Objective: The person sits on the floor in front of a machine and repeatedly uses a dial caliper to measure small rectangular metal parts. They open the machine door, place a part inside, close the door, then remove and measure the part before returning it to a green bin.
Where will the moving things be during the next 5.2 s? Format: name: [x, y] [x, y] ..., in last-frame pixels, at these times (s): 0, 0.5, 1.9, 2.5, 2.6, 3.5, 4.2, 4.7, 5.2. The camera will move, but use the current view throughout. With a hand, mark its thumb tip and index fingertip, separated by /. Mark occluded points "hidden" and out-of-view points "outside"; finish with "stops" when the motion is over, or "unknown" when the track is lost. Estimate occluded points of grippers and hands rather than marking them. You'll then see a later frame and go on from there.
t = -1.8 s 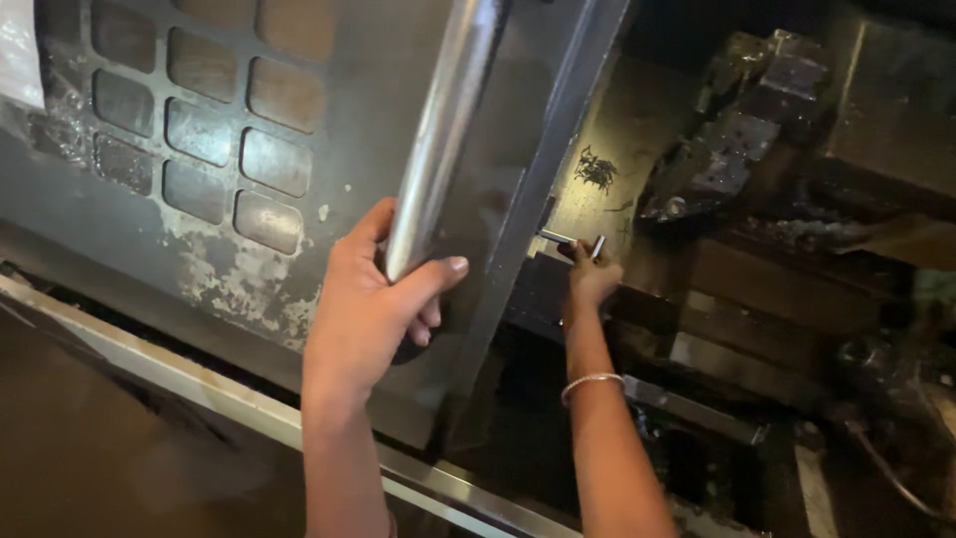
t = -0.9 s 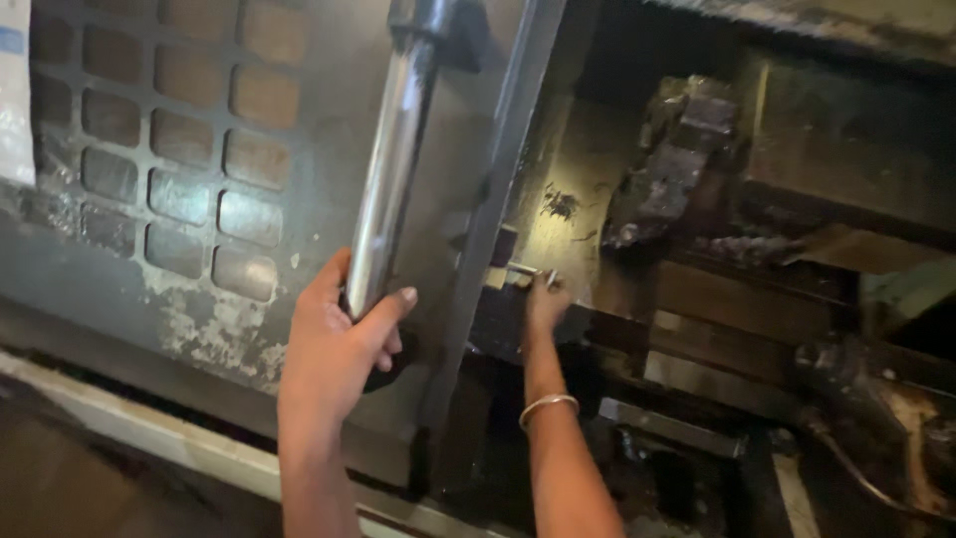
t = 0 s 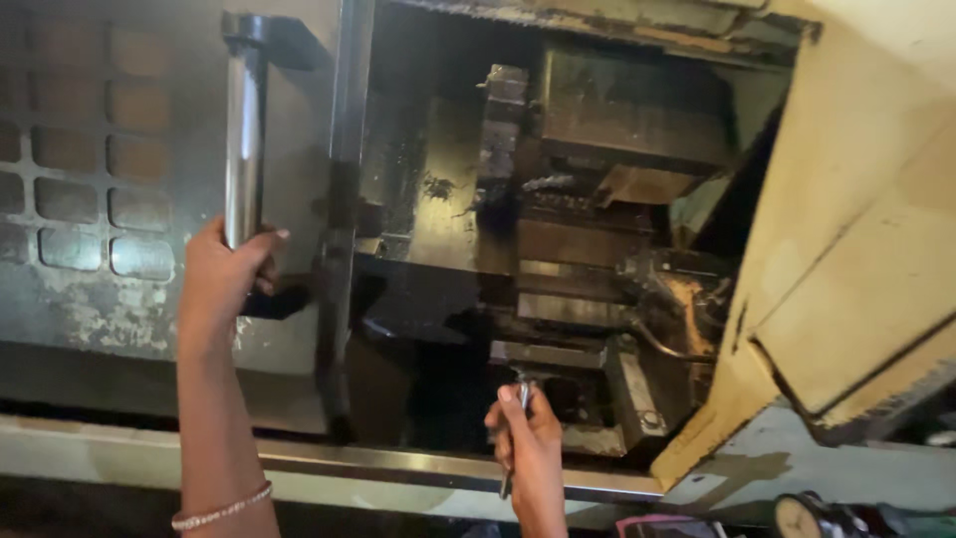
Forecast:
grey sliding machine door: [157, 224] [293, 234] [471, 281] [461, 352] [460, 354] hidden [442, 382] stops
machined steel rod: [517, 426] [877, 536] outside outside outside hidden hidden outside outside
left hand: [279, 235]/[269, 231] [504, 266]/[485, 256] [770, 304]/[733, 269] [830, 312]/[805, 305] [835, 313]/[808, 308] unknown
right hand: [509, 393]/[507, 402] [829, 471]/[832, 471] outside outside outside outside outside outside outside

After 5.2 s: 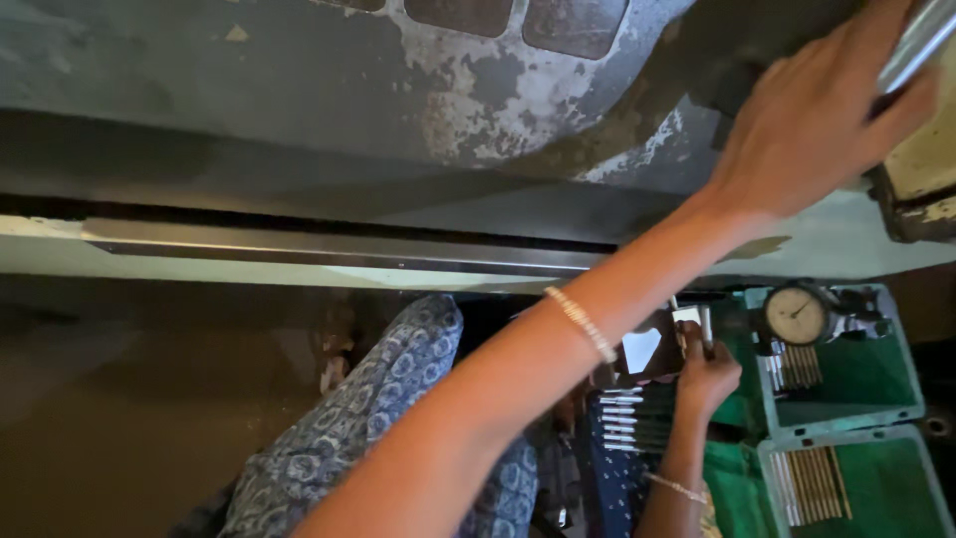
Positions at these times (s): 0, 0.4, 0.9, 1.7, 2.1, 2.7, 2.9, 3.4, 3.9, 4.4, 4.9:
grey sliding machine door: [373, 112] [397, 143] stops
machined steel rod: [707, 333] [679, 358] [551, 402] [575, 399] [572, 421] [576, 415] [557, 402] [548, 412] [584, 449] [532, 418] [630, 445]
dark flat snap gauge: hidden [657, 346] [513, 389] [545, 409] [547, 427] [545, 418] [525, 410] [528, 420] [538, 409] [514, 354] [508, 401]
silver notched snap gauge: hidden hidden [522, 413] [500, 429] [495, 434] [488, 442] [472, 432] [469, 435] [477, 419] [484, 404] [565, 424]
left hand: [918, 89]/[905, 1] [628, 315]/[625, 285] [507, 343]/[523, 370] [555, 374]/[564, 398] [555, 397]/[565, 407] [552, 383]/[555, 409] [535, 374]/[541, 398] [536, 387]/[543, 404] [537, 375]/[546, 402] [497, 348]/[521, 348] [544, 386]/[541, 414]
right hand: [689, 323]/[699, 339] [658, 354]/[658, 353] [530, 401]/[531, 406] [586, 432]/[591, 413] [579, 448]/[581, 432] [590, 447]/[596, 425] [566, 446]/[580, 419] [555, 446]/[562, 422] [548, 443]/[555, 449] [505, 413]/[487, 420] [598, 439]/[590, 430]

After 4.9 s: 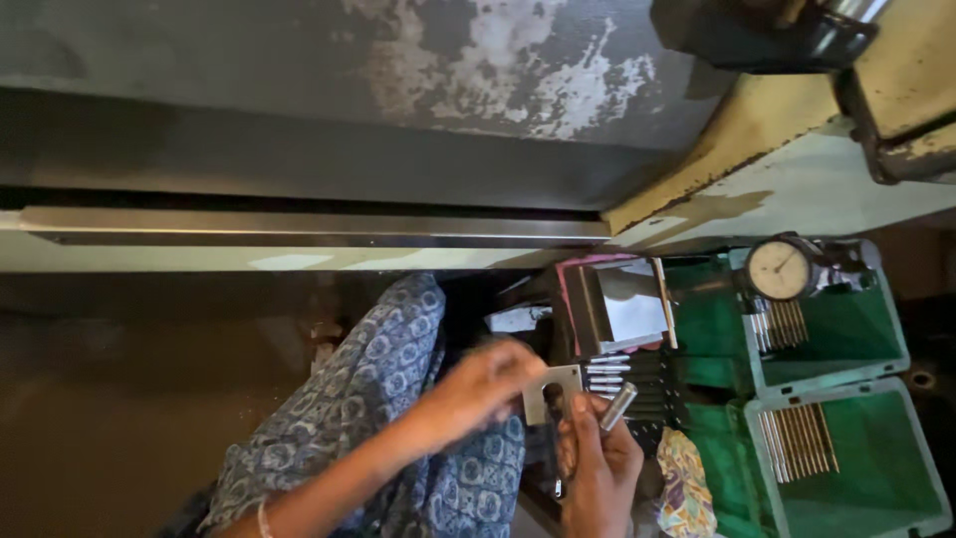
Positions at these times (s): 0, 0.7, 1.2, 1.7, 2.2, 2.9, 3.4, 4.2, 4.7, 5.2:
machined steel rod: [615, 409] [586, 407] [546, 406] [542, 402] [533, 401] [573, 400] [513, 388] [704, 294] [687, 302] [576, 397]
dark flat snap gauge: [492, 371] [486, 437] [482, 434] [478, 431] [475, 436] [481, 440] [568, 381] [680, 303] [667, 300] [670, 298]
silver notched snap gauge: [551, 393] [549, 403] [543, 400] [534, 396] [536, 404] [516, 424] [588, 369] [683, 296] stops
left hand: [526, 355]/[526, 384] [544, 371]/[536, 410] [547, 361]/[553, 393] [533, 360]/[532, 400] [538, 374]/[540, 406] [530, 378]/[530, 410] [499, 339]/[519, 355] [525, 350]/[537, 342] [533, 355]/[545, 359] [587, 362]/[604, 358]
right hand: [584, 406]/[577, 397] [614, 419]/[595, 405] [558, 433]/[562, 415] [560, 436]/[565, 411] [537, 429]/[542, 416] [556, 404]/[555, 420] [507, 393]/[518, 394] [688, 307]/[700, 305] [677, 311]/[697, 305] [563, 393]/[576, 371]

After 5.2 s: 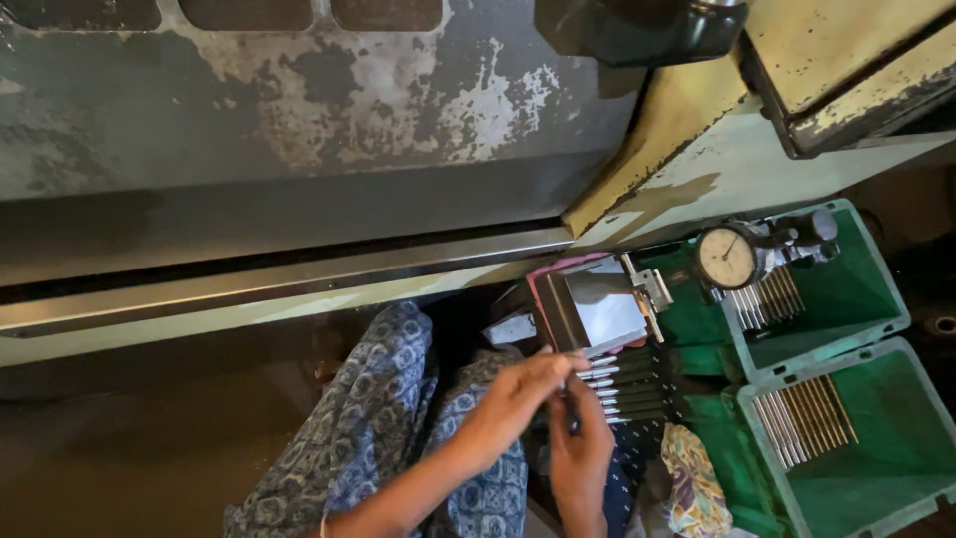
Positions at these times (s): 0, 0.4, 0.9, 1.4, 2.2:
machined steel rod: [569, 407] [579, 410] [591, 414] [603, 418] [731, 340]
left hand: [566, 373]/[587, 365] [608, 429]/[626, 408] [519, 340]/[555, 339] [596, 439]/[609, 419] [551, 375]/[561, 380]
right hand: [555, 404]/[566, 380] [596, 417]/[589, 384] [638, 421]/[665, 400] [607, 409]/[592, 377] [681, 348]/[681, 374]

